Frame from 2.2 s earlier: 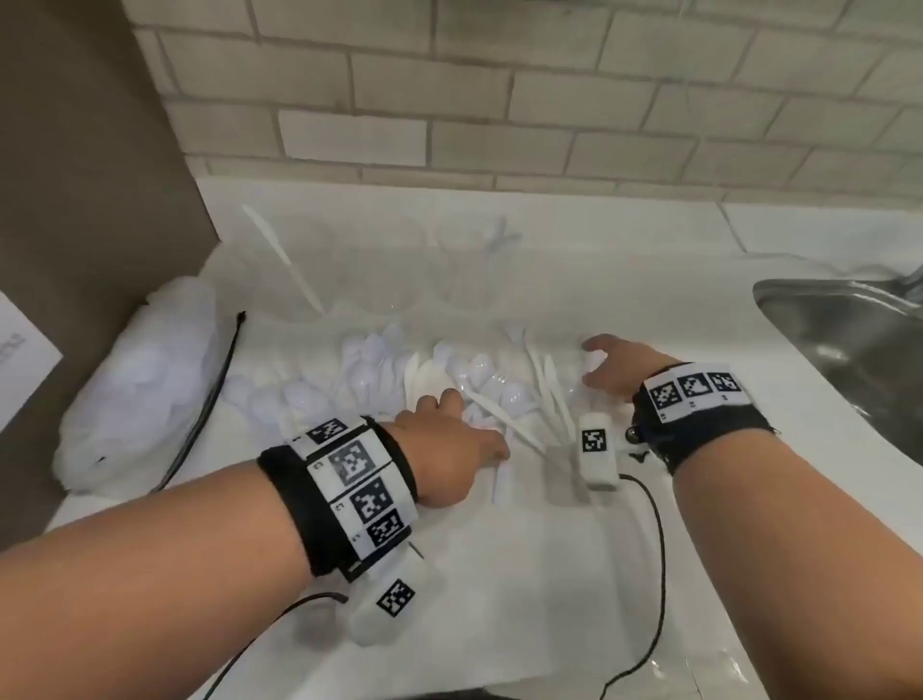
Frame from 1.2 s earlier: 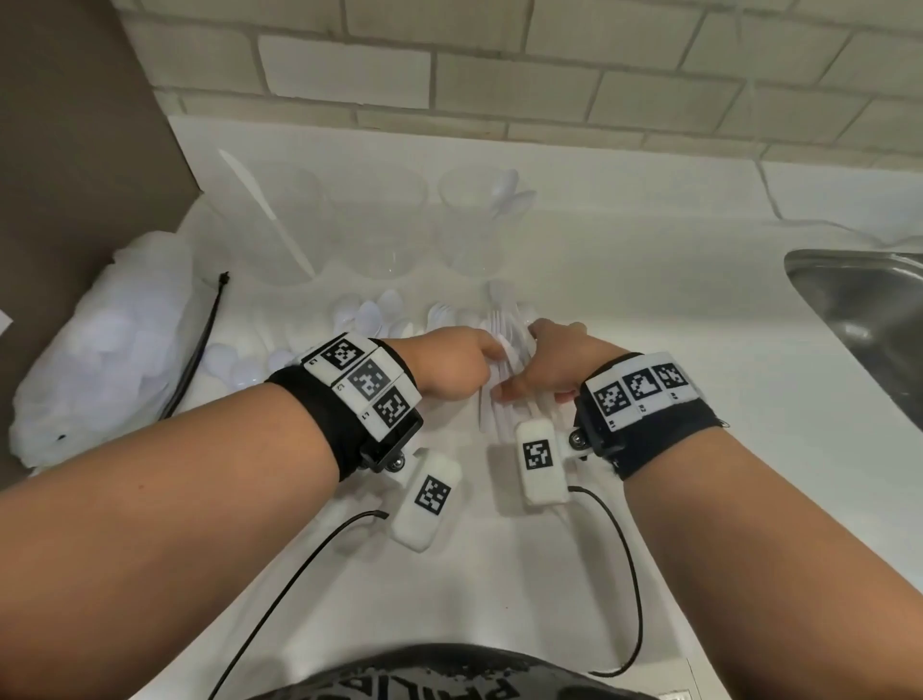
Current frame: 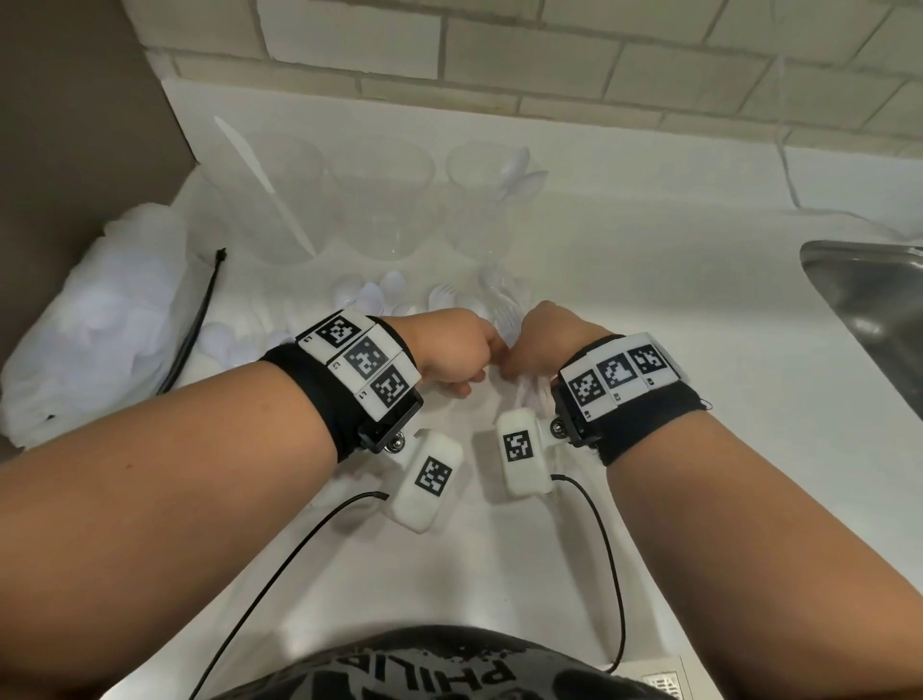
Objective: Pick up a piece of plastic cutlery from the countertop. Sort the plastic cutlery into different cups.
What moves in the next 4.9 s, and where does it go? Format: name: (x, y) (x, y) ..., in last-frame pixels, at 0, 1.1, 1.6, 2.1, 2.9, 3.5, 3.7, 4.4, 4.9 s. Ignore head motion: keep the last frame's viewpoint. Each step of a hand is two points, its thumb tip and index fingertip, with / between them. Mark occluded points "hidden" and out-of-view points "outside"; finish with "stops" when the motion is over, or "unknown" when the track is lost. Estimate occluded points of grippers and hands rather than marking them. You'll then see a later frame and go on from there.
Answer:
bunch of white plastic cutlery: (505, 325) (485, 297) (510, 169) (416, 162) (396, 186) (282, 218) (253, 201) (212, 230) (237, 233)
left hand: (475, 362)/(512, 363) (468, 354)/(480, 348) (462, 295)/(494, 354) (396, 276)/(437, 282) (340, 251)/(389, 267) (295, 170)/(256, 121) (261, 139)/(175, 76) (267, 226)/(295, 218) (284, 218)/(322, 233)
right hand: (499, 373)/(533, 348) (526, 343)/(525, 316) (481, 226)/(477, 186) (388, 238)/(361, 191) (345, 212)/(343, 200) (284, 303)/(302, 274) (270, 286)/(308, 287) (314, 129)/(287, 144) (286, 152)/(261, 177)

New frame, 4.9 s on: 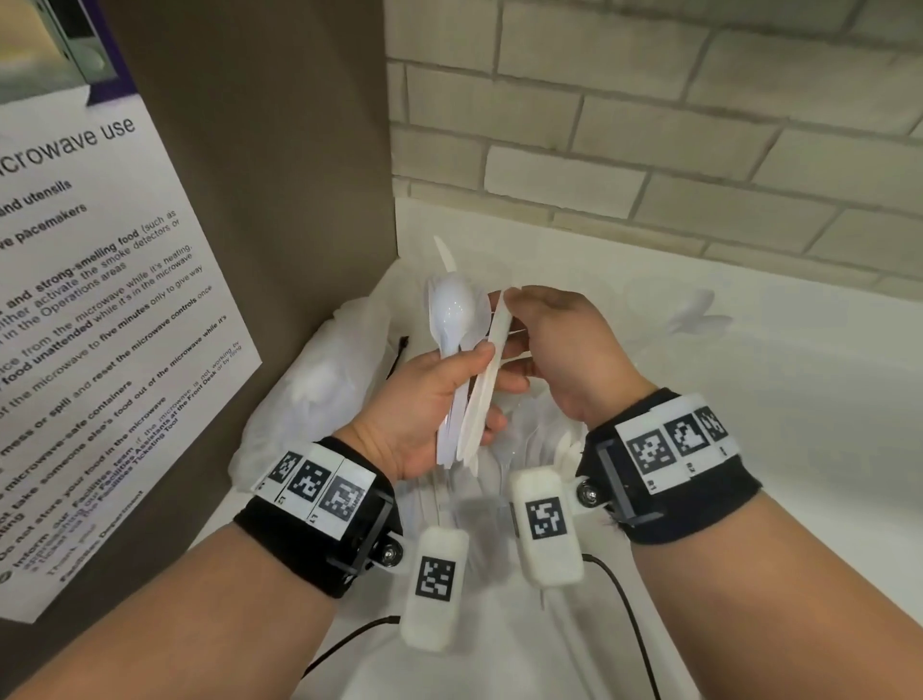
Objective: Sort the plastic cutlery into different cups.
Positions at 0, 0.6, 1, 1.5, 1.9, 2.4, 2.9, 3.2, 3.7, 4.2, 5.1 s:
bunch of white plastic cutlery: (459, 361) (459, 337) (462, 343) (476, 331) (471, 344) (399, 333) (443, 325) (491, 344) (503, 345) (499, 333) (508, 327)
few white plastic knives: (487, 378) (511, 286) (502, 282) (518, 253) (583, 200) (471, 228) (451, 269) stops
white plastic forks: hidden hidden hidden hidden hidden hidden hidden (510, 292) (584, 269) (552, 281) (572, 262)
left hand: (494, 349)/(517, 362) (505, 351)/(494, 334) (500, 351)/(487, 337) (500, 354)/(488, 362) (491, 359)/(488, 357) (417, 340)/(426, 341) (462, 333)/(481, 333) (511, 356)/(522, 354) (508, 343)/(523, 359) (488, 324)/(516, 336) (502, 338)/(525, 336)
right hand: (508, 293)/(481, 310) (467, 306)/(494, 296) (458, 302)/(474, 304) (497, 267)/(501, 285) (608, 150)/(589, 143) (476, 205)/(459, 198) (471, 234)/(469, 229) (517, 271)/(506, 273) (561, 234)/(567, 207) (517, 276)/(515, 284) (546, 246)/(554, 262)

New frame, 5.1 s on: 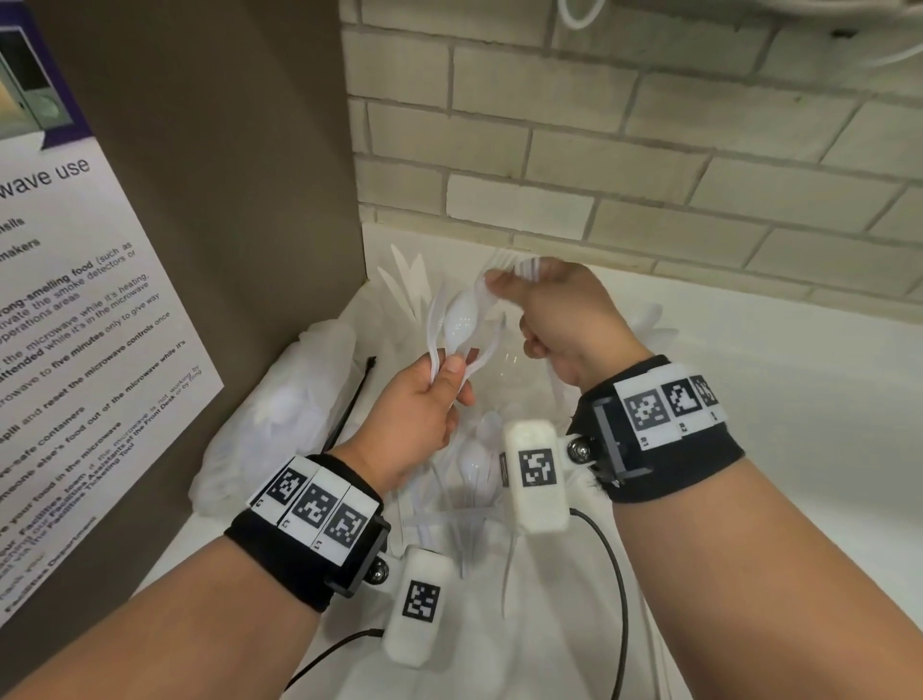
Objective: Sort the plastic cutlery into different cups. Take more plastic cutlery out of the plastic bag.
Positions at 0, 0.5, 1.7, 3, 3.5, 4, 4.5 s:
bunch of white plastic cutlery: (459, 343) (439, 336) (531, 347) (625, 342) stops
white plastic forks: (522, 281) (585, 212) hidden (522, 333) stops
bunch of white plastic cutlery, mostly spoons: (469, 483) (469, 483) (469, 483) (469, 483) (469, 483) (542, 459) (519, 462)
left hand: (456, 355)/(479, 352) (441, 346)/(463, 351) (543, 382)/(544, 389) (587, 542)/(599, 485) (601, 516)/(600, 492) (606, 509)/(581, 502) (558, 488)/(568, 493)
right hand: (493, 268)/(501, 282) (585, 186)/(586, 175) (529, 358)/(532, 292) (625, 283)/(643, 256) (629, 421)/(634, 431) (631, 432)/(629, 444) (618, 425)/(619, 441)

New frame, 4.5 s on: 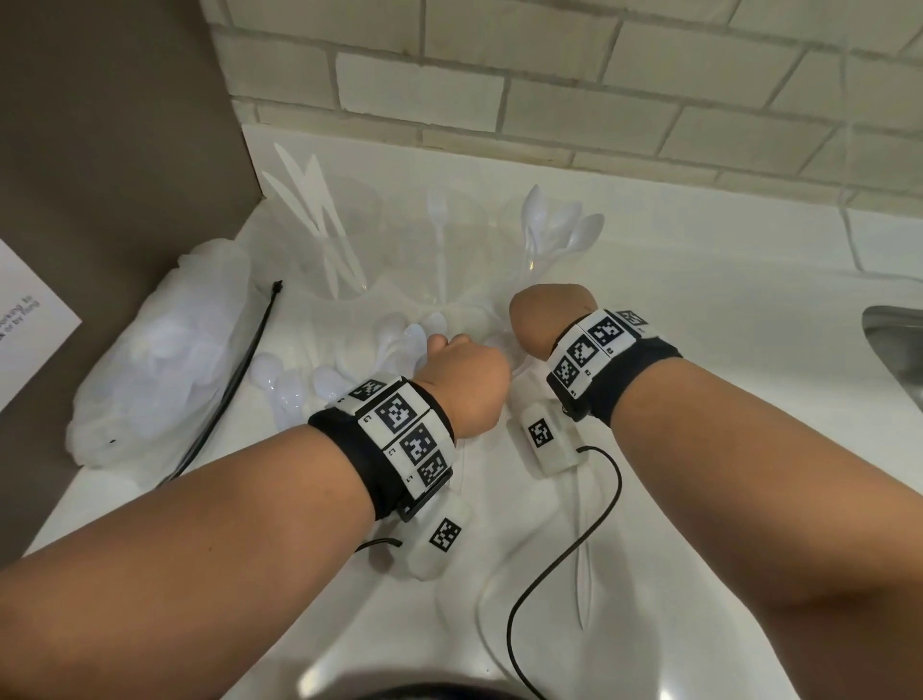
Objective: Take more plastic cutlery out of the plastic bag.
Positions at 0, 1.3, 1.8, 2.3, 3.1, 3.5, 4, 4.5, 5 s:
bunch of white plastic cutlery, mostly spoons: (418, 349) (415, 404) (397, 391) (404, 401) (400, 408) (396, 408) (399, 401) (395, 364) (387, 352)
single white plastic fork: hidden hidden hidden (443, 343) (396, 342) (409, 376) hidden hidden hidden
left hand: (485, 390)/(496, 394) (383, 415)/(396, 398) (373, 401)/(382, 391) (396, 414)/(375, 402) (362, 359)/(345, 355) (365, 375)/(382, 350) (391, 377)/(411, 387) (392, 384)/(416, 393) (394, 392)/(418, 387)
right hand: (540, 322)/(541, 337) (471, 437)/(482, 440) (472, 351)/(474, 315) (452, 425)/(477, 420) (433, 426)/(466, 439) (425, 391)/(461, 417) (394, 414)/(428, 409) (416, 400)/(434, 397) (433, 376)/(442, 378)

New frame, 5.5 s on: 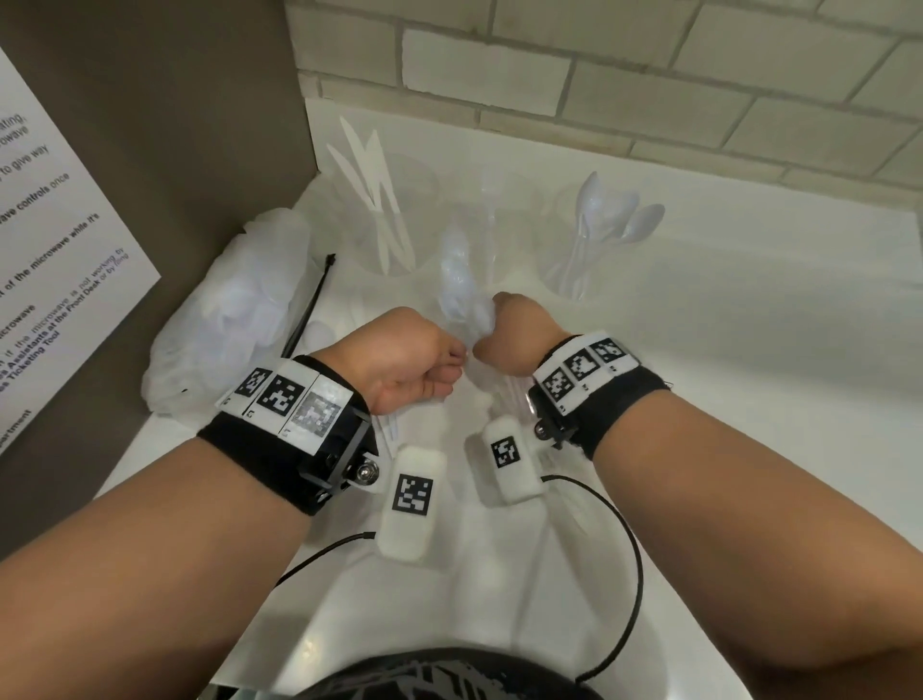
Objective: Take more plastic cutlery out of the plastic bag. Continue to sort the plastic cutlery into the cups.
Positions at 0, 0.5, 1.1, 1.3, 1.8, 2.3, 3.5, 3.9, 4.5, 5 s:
bunch of white plastic cutlery, mostly spoons: (467, 296) (521, 148) (474, 261) (472, 271) (469, 270) (429, 287) (481, 180) (473, 189) (407, 209) (395, 222)
left hand: (449, 363)/(471, 359) (452, 303)/(505, 362) (447, 303)/(468, 280) (449, 304)/(471, 285) (473, 223)/(413, 129) (411, 185)/(420, 166) (416, 247)/(469, 261) (366, 228)/(449, 265) (465, 234)/(438, 208) (441, 200)/(432, 199)
right hand: (481, 343)/(487, 326) (473, 224)/(489, 177) (422, 298)/(432, 282) (420, 297)/(432, 274) (433, 346)/(431, 333) (408, 360)/(402, 352) (416, 207)/(426, 192) (412, 217)/(420, 206) (403, 281)/(400, 262) (380, 345)/(404, 327)

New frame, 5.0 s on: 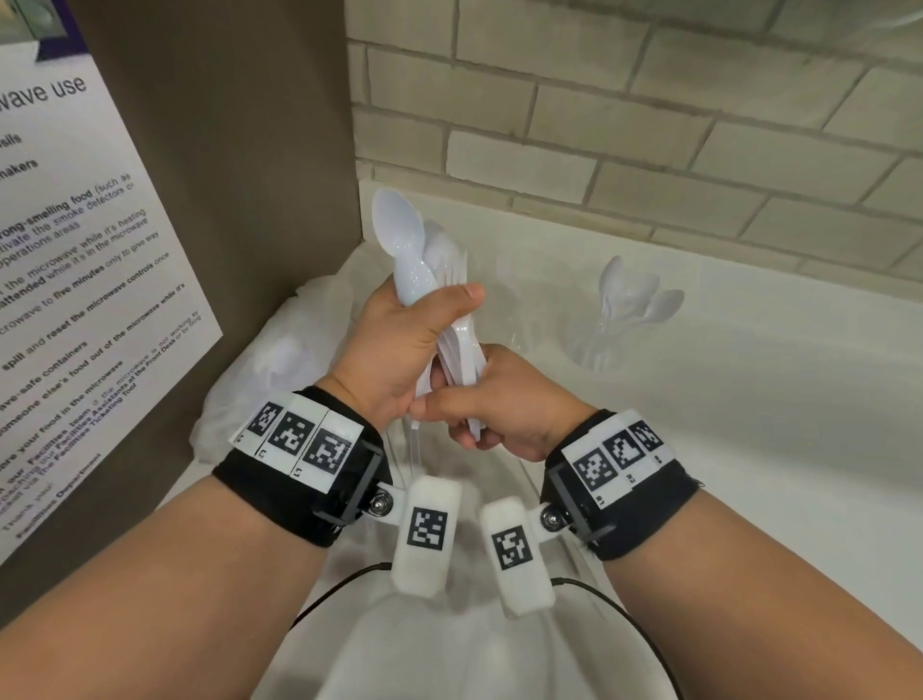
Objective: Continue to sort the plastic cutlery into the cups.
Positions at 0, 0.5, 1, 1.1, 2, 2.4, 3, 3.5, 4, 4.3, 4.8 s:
bunch of white plastic cutlery, mostly spoons: (437, 303) (438, 291) (399, 289) (402, 293) (452, 310) (470, 318) (457, 322) (448, 324) (427, 325) (414, 315) (367, 294)
pair of white plastic knives: hidden hidden hidden hidden hidden (516, 191) (499, 216) (480, 212) (575, 141) (548, 124) (447, 177)
left hand: (480, 288)/(470, 283) (495, 306)/(480, 280) (453, 293)/(465, 305) (450, 306)/(448, 330) (473, 330)/(449, 295) (484, 342)/(458, 311) (480, 343)/(454, 312) (473, 345)/(450, 314) (463, 344)/(452, 345) (458, 324)/(456, 328) (399, 297)/(391, 298)
right hand: (414, 412)/(439, 397) (436, 388)/(457, 384) (437, 379)/(451, 354) (471, 292)/(487, 283) (465, 257)/(472, 263) (499, 202)/(490, 216) (472, 243)/(469, 245) (469, 244)/(463, 241) (581, 101)/(564, 93) (530, 125)/(509, 112) (432, 194)/(421, 185)

